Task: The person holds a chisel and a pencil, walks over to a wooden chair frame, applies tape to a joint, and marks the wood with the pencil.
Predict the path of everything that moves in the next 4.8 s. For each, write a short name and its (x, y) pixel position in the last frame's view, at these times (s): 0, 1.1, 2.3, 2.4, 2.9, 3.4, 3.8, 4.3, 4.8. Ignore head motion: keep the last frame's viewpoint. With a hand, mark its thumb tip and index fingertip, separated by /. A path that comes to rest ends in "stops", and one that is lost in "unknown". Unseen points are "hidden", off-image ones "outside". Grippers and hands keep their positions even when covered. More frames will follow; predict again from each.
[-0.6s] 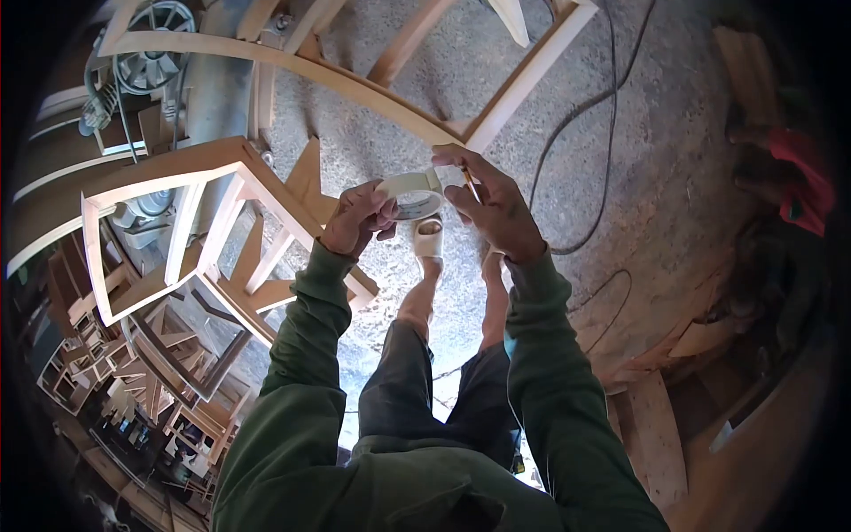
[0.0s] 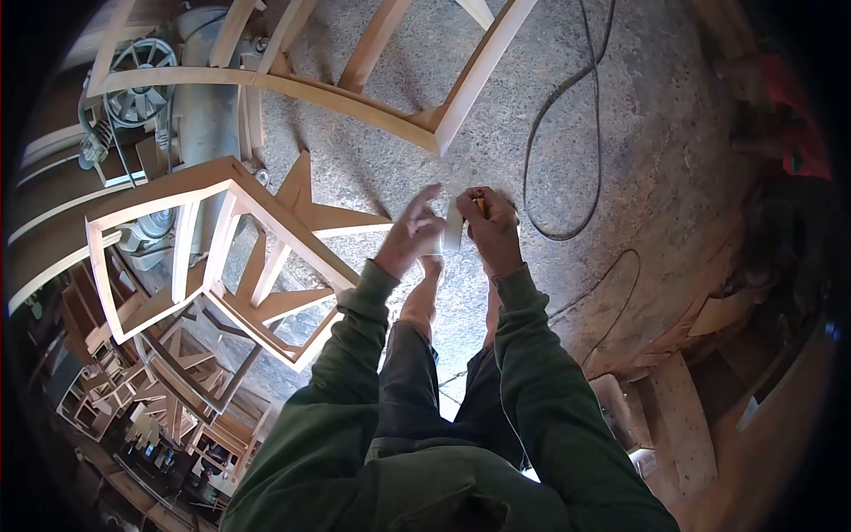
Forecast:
roll of pale tape: (453, 223) (432, 163) (406, 194) (405, 194) hidden hidden hidden hidden hidden
yellow pencil: (480, 205) hidden (463, 172) (463, 171) (467, 180) (469, 179) (468, 175) (465, 170) (463, 169)
left hand: (447, 226)/(439, 191) (435, 170)/(426, 173) (411, 201)/(407, 197) (409, 203)/(405, 198) (428, 176)/(423, 177) (436, 163)/(430, 159) (451, 153)/(438, 159) (447, 153)/(435, 157) (440, 152)/(430, 154)
right hand: (462, 200)/(461, 202) (461, 172)/(461, 166) (449, 153)/(450, 157) (448, 153)/(450, 156) (457, 165)/(448, 168) (452, 167)/(447, 165) (459, 154)/(453, 156) (456, 151)/(450, 153) (451, 149)/(449, 154)

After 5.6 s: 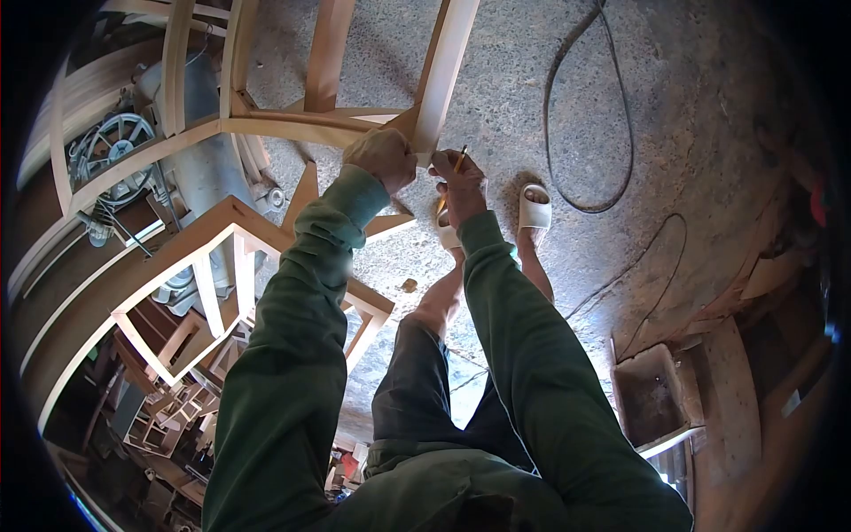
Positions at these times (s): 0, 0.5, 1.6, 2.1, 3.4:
yellow pencil: (453, 177) (454, 175) (455, 144) (464, 147) (452, 183)
left hand: (410, 159)/(401, 165) (411, 155)/(397, 154) (404, 155)/(401, 161) (373, 208)/(369, 210) (405, 209)/(415, 167)
right hand: (436, 156)/(437, 156) (436, 155)/(436, 156) (408, 154)/(447, 147) (414, 157)/(459, 144) (435, 156)/(439, 156)

